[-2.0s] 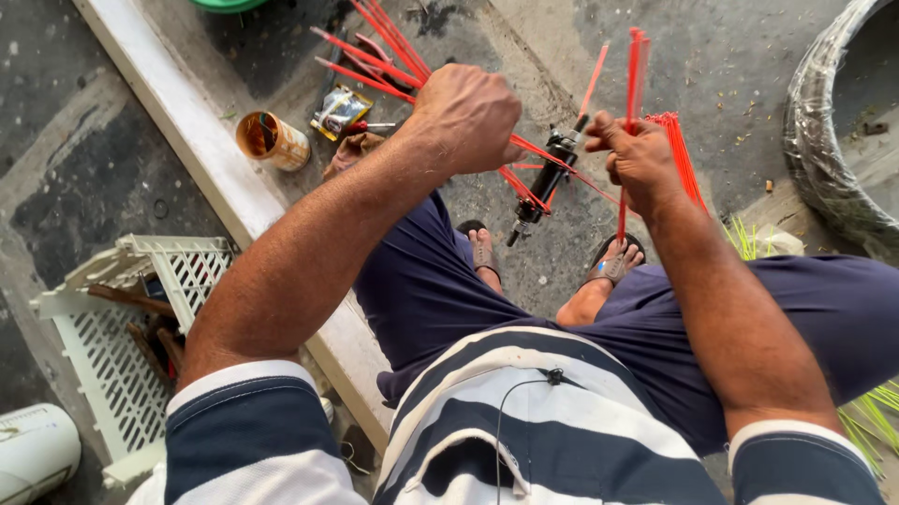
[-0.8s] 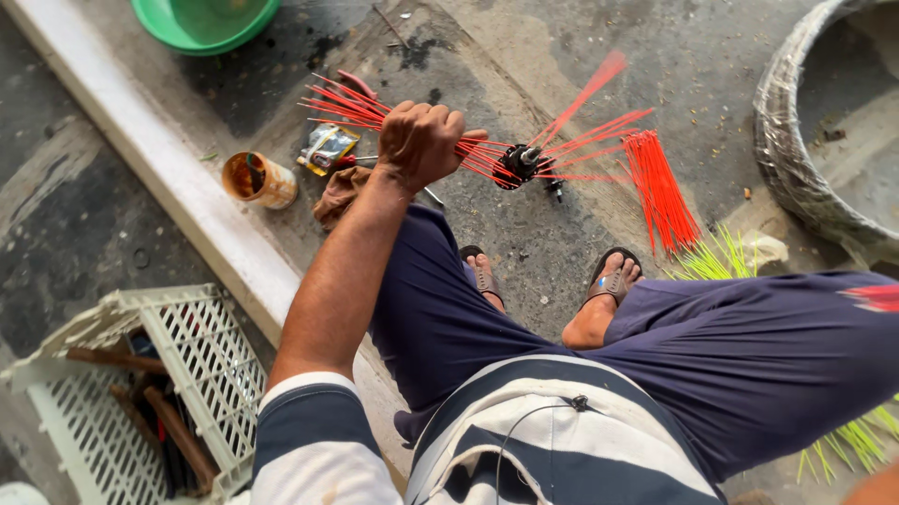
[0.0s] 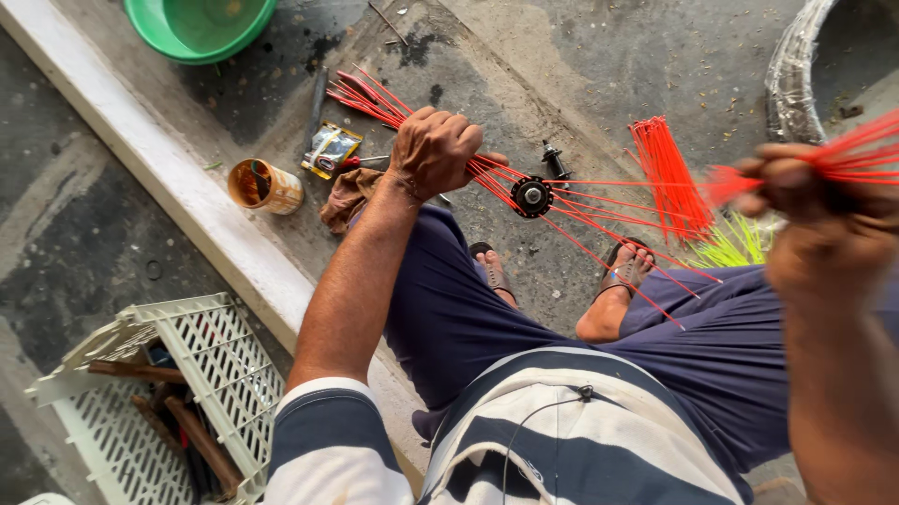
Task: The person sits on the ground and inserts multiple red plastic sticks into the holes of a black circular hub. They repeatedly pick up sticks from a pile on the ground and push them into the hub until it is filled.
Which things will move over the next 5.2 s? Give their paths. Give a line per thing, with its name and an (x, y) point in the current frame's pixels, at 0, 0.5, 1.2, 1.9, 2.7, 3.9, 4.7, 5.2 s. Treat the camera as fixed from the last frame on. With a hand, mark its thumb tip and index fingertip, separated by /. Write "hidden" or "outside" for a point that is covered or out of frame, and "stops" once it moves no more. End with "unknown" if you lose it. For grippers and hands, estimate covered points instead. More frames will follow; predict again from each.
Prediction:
black hub with red spokes: (531, 196) (520, 203) (517, 202) (514, 199) (516, 196) hidden (515, 186) (517, 179)
bunch of red spokes: (815, 166) (635, 169) (581, 171) (564, 172) (596, 152) (526, 181) (589, 148) (566, 156)
right hand: (794, 169)/(783, 171) (592, 171)/(577, 167) (560, 170)/(553, 150) (558, 156)/(558, 146) (558, 151)/(558, 155) (525, 173)/(524, 160) (556, 144)/(561, 152) (553, 146)/(558, 150)

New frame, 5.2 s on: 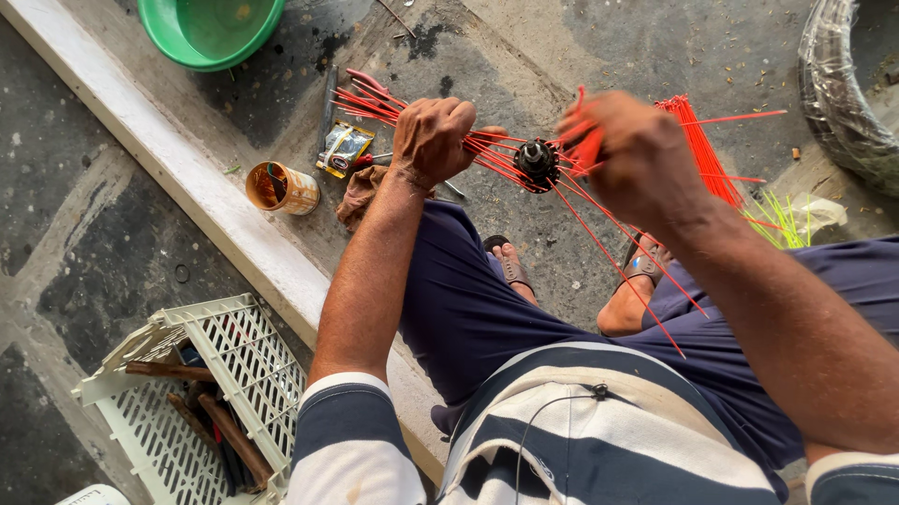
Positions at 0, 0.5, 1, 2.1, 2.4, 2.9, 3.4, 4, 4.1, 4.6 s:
bunch of red spokes: (584, 137) (689, 86) (599, 78) (608, 135) (645, 107) (683, 80) (640, 95) (641, 73) (640, 74) (586, 75)
right hand: (570, 127)/(576, 131) (647, 70)/(635, 108) (555, 97)/(587, 98) (570, 130)/(572, 115) (607, 99)/(599, 80) (650, 78)/(637, 104) (596, 101)/(601, 125) (595, 83)/(592, 102) (596, 89)/(593, 106) (543, 95)/(555, 113)

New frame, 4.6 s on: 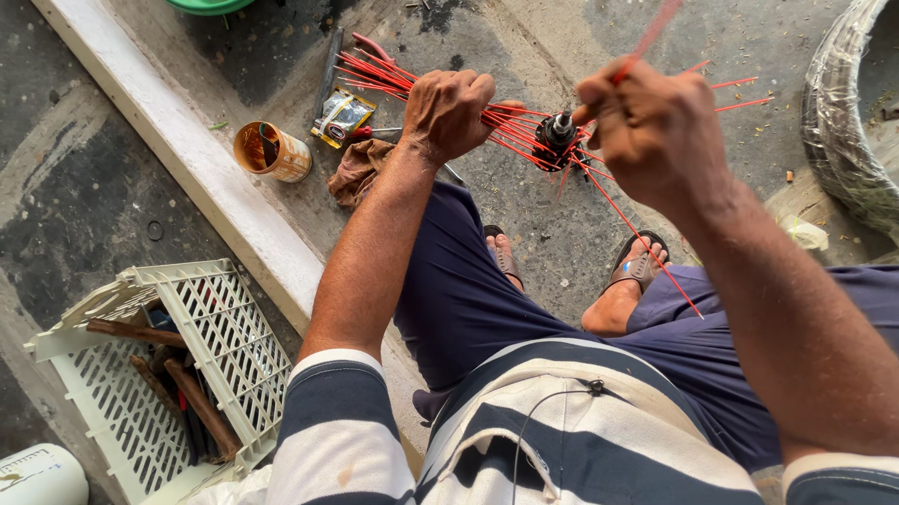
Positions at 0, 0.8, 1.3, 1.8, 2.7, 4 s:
black hub with red spokes: (556, 142) (551, 80) (553, 69) (549, 74) (552, 108) (559, 98)
single red spoke: hidden hidden hidden (734, 151) (680, 83) (675, 66)
left hand: (518, 104)/(472, 106) (508, 55)/(461, 75) (509, 48)/(462, 68) (504, 51)/(458, 73) (507, 79)/(465, 86) (514, 69)/(471, 82)
right hand: (579, 85)/(586, 106) (683, 161)/(706, 151) (671, 177)/(678, 177) (713, 171)/(717, 168) (629, 100)/(646, 93) (622, 92)/(636, 78)

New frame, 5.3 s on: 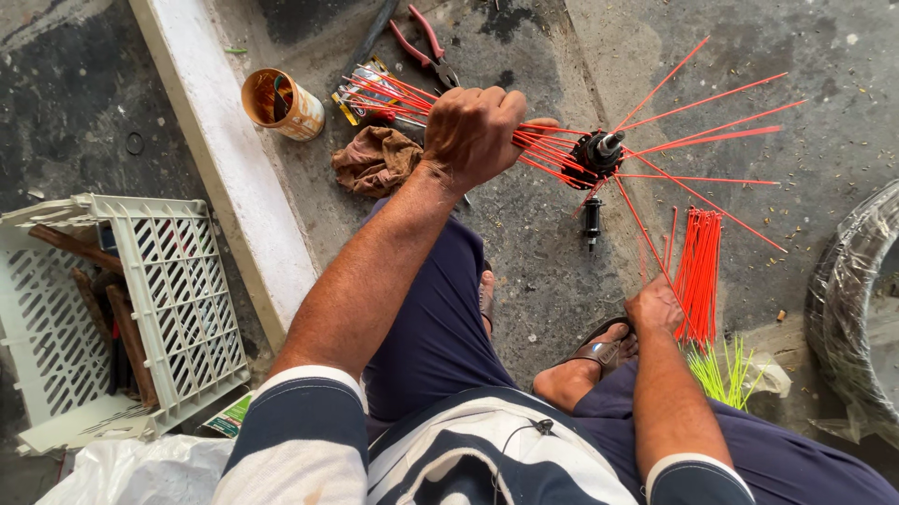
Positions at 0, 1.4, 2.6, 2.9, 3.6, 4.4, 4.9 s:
black hub with red spokes: (593, 159) (580, 177) (642, 268) (667, 273) (657, 239) (656, 246) (605, 277)
single red spoke: (642, 267) (673, 211) hidden hidden hidden hidden hidden
left hand: (552, 119)/(497, 125) (539, 136)/(497, 131) (665, 222)/(620, 169) (707, 232)/(682, 170) (685, 148)/(642, 126) (586, 262)/(576, 218) (623, 310)/(640, 264)
right hand: (637, 285)/(659, 273) (613, 216)/(629, 208) (725, 246)/(719, 207) (753, 269)/(618, 229) (612, 297)/(600, 256) (857, 310)/(834, 306) (761, 280)/(769, 297)

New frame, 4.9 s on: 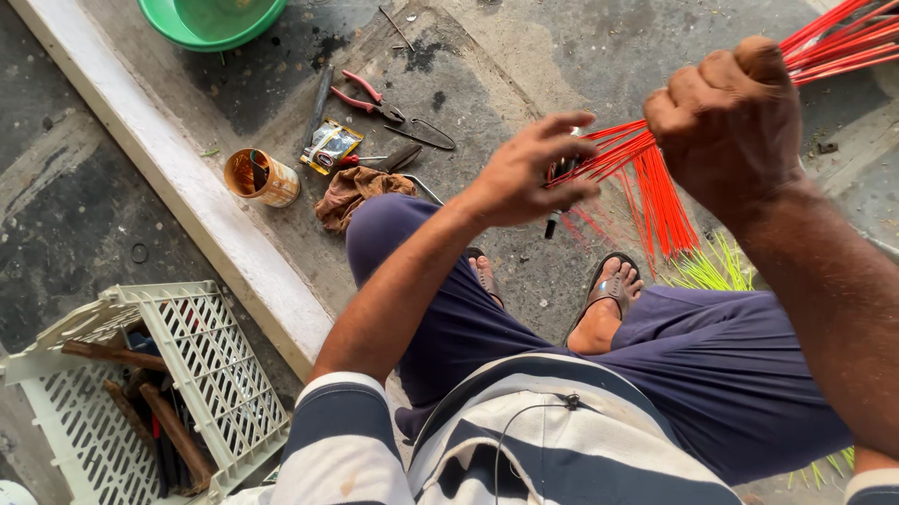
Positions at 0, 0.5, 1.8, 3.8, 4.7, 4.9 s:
black hub with red spokes: (565, 166) (525, 178) (509, 132) (512, 165) (509, 178) (509, 179)
bunch of red spokes: hidden hidden (684, 189) (839, 252) (705, 134) (654, 145)
left hand: (591, 188)/(589, 150) (566, 143)/(549, 149) (514, 68)/(501, 101) (487, 103)/(502, 128) (497, 111)/(507, 139) (499, 109)/(511, 142)
right hand: (671, 104)/(683, 115) (603, 98)/(587, 79) (675, 206)/(676, 197) (847, 206)/(832, 206) (670, 128)/(647, 133) (624, 141)/(606, 148)

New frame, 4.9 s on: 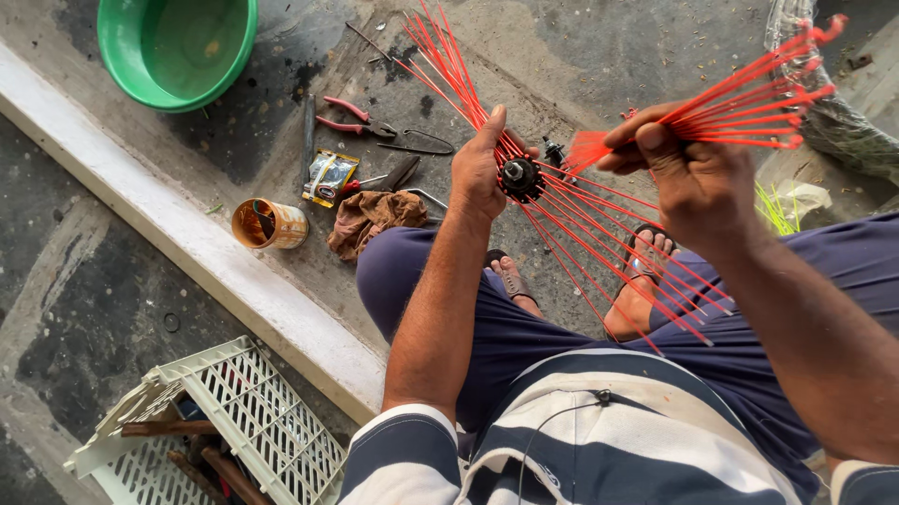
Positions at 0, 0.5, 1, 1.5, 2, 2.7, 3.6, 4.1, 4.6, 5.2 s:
black hub with red spokes: (520, 178) (518, 173) (530, 169) (534, 169) (533, 165) (535, 162) (537, 160) stops
bunch of red spokes: (681, 123) (659, 161) (652, 109) (622, 105) (581, 134) (654, 92) (589, 112) (559, 142) (685, 80) (634, 93)
left hand: (494, 109)/(514, 140) (489, 109)/(508, 136) (502, 106)/(522, 136) (505, 104)/(524, 132) (499, 100)/(522, 128) (494, 101)/(518, 122) (494, 100)/(518, 124) (494, 98)/(516, 124) (486, 99)/(510, 122) (485, 96)/(507, 122)
right hand: (647, 126)/(625, 135) (626, 164)/(618, 160) (613, 119)/(598, 122) (593, 111)/(583, 120) (559, 147)/(553, 137) (618, 87)/(613, 92) (554, 116)/(548, 112) (560, 144)/(540, 124) (648, 81)/(643, 88) (592, 95)/(593, 104)

